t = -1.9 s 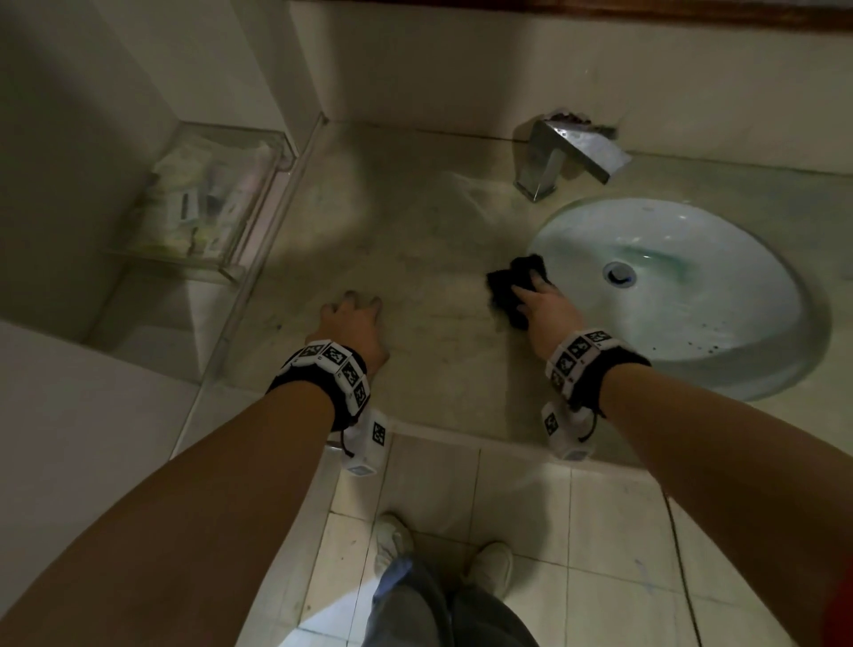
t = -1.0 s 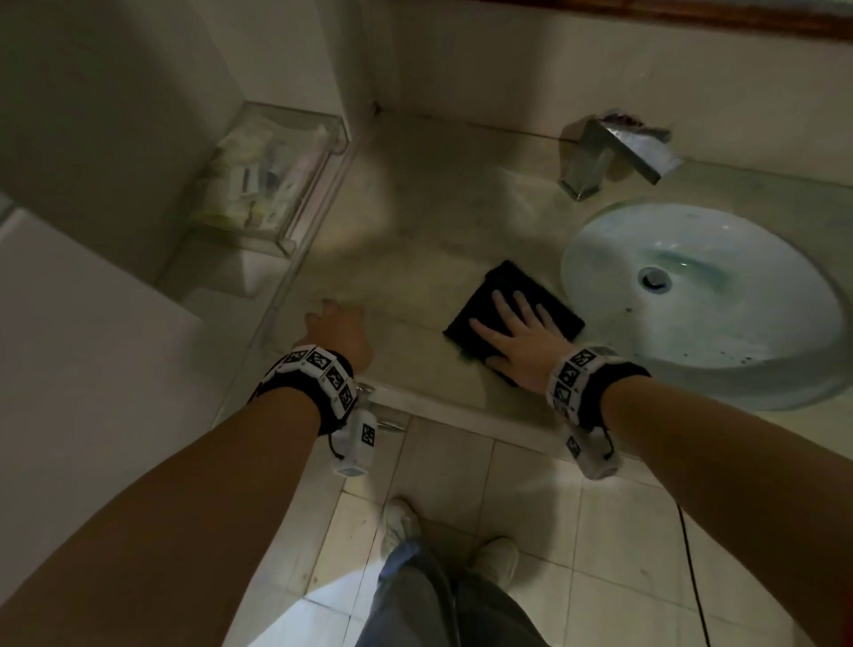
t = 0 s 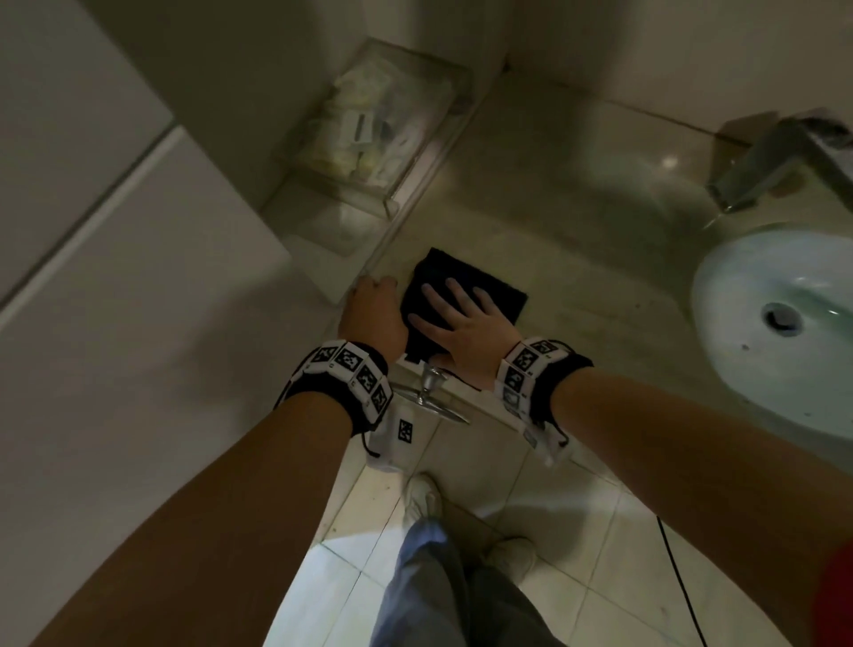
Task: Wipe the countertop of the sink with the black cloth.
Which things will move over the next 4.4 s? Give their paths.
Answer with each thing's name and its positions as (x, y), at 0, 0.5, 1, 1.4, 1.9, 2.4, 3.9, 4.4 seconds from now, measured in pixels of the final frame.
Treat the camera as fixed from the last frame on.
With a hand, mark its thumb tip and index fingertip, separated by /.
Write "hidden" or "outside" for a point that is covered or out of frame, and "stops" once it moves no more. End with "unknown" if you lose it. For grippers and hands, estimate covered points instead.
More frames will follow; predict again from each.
black cloth: (461, 307) (443, 275) (540, 257) (494, 276) (454, 309) (448, 257) (745, 281) (622, 311)
left hand: (392, 320)/(389, 291) (385, 306)/(380, 282) (393, 319)/(388, 301) (390, 321)/(387, 304) (393, 299)/(389, 290) (403, 293)/(389, 259) (518, 309)/(501, 265) (485, 272)/(487, 253)
right hand: (428, 357)/(411, 313) (397, 309)/(391, 269) (514, 268)/(510, 240) (456, 289)/(448, 259) (420, 346)/(403, 306) (410, 286)/(404, 248) (766, 302)/(771, 268) (596, 323)/(606, 283)

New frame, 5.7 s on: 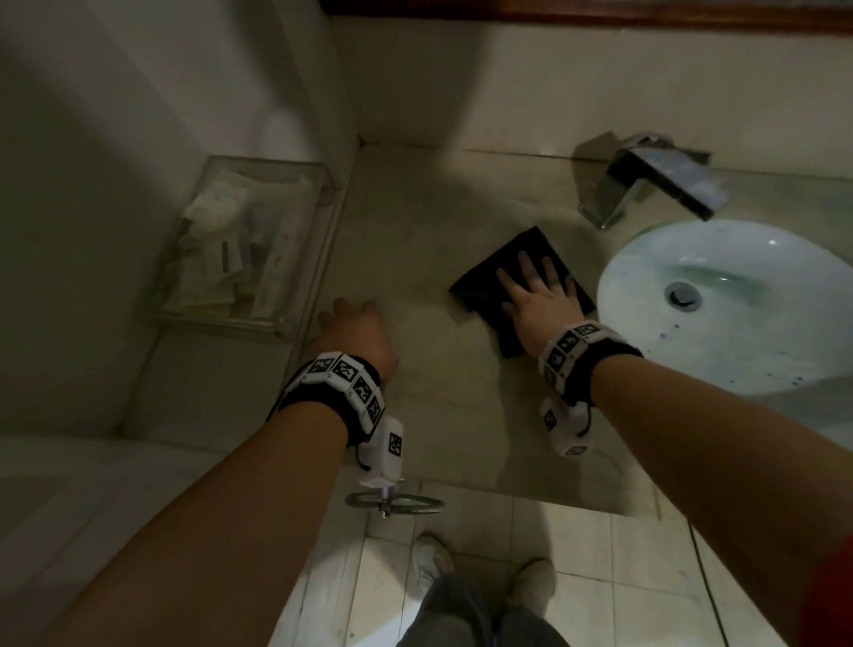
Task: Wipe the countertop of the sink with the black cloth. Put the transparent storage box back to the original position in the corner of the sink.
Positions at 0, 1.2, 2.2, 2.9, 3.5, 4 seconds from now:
black cloth: (520, 287) (597, 385) (699, 362) (784, 310) (474, 271) (195, 227)
left hand: (389, 356)/(369, 322) (501, 421)/(479, 370) (521, 419)/(504, 372) (781, 238)/(711, 266) (478, 217)/(467, 220) (211, 229)/(224, 207)
right hand: (505, 300)/(500, 269) (591, 388)/(596, 341) (703, 348)/(689, 330) (727, 284)/(716, 219) (495, 216)/(491, 215) (255, 132)/(274, 148)

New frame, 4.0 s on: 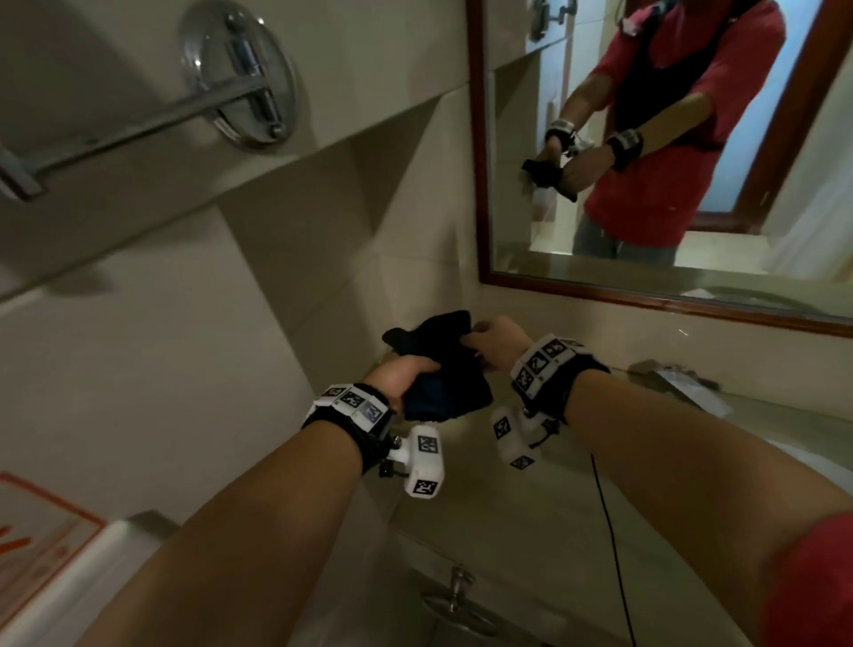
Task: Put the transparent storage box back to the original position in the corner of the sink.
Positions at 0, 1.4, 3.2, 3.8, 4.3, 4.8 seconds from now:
black cloth: (443, 367) (399, 416) (377, 445) (350, 451) stops
left hand: (440, 369)/(440, 362) (379, 425)/(377, 422) (367, 450)/(338, 447) (410, 418)/(402, 427) (411, 429)/(414, 434) (410, 411)/(400, 431)
right hand: (460, 340)/(462, 345) (393, 398)/(395, 395) (375, 399)/(364, 401) (454, 366)/(457, 374) (447, 373)/(454, 369) (442, 365)/(454, 371)

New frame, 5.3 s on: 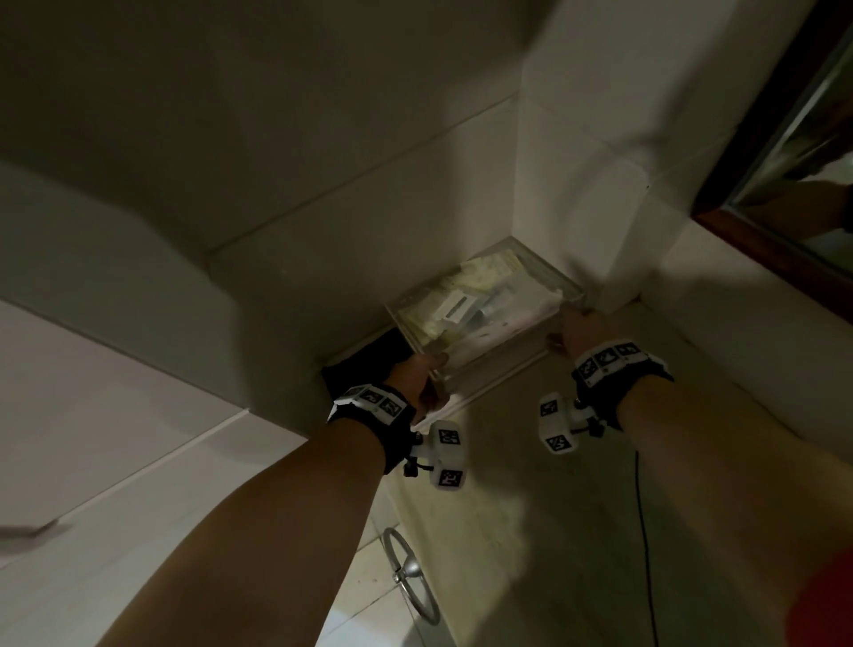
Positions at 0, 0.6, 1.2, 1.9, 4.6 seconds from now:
transparent storage box: (482, 312) (483, 318) (477, 382) (630, 496) (685, 384)
left hand: (451, 355)/(441, 364) (440, 359)/(440, 377) (427, 419)/(426, 427) (531, 450)/(511, 440) (585, 367)/(569, 344)
right hand: (558, 302)/(562, 318) (545, 306)/(568, 318) (605, 365)/(602, 384) (728, 535)/(751, 556) (722, 461)/(719, 473)

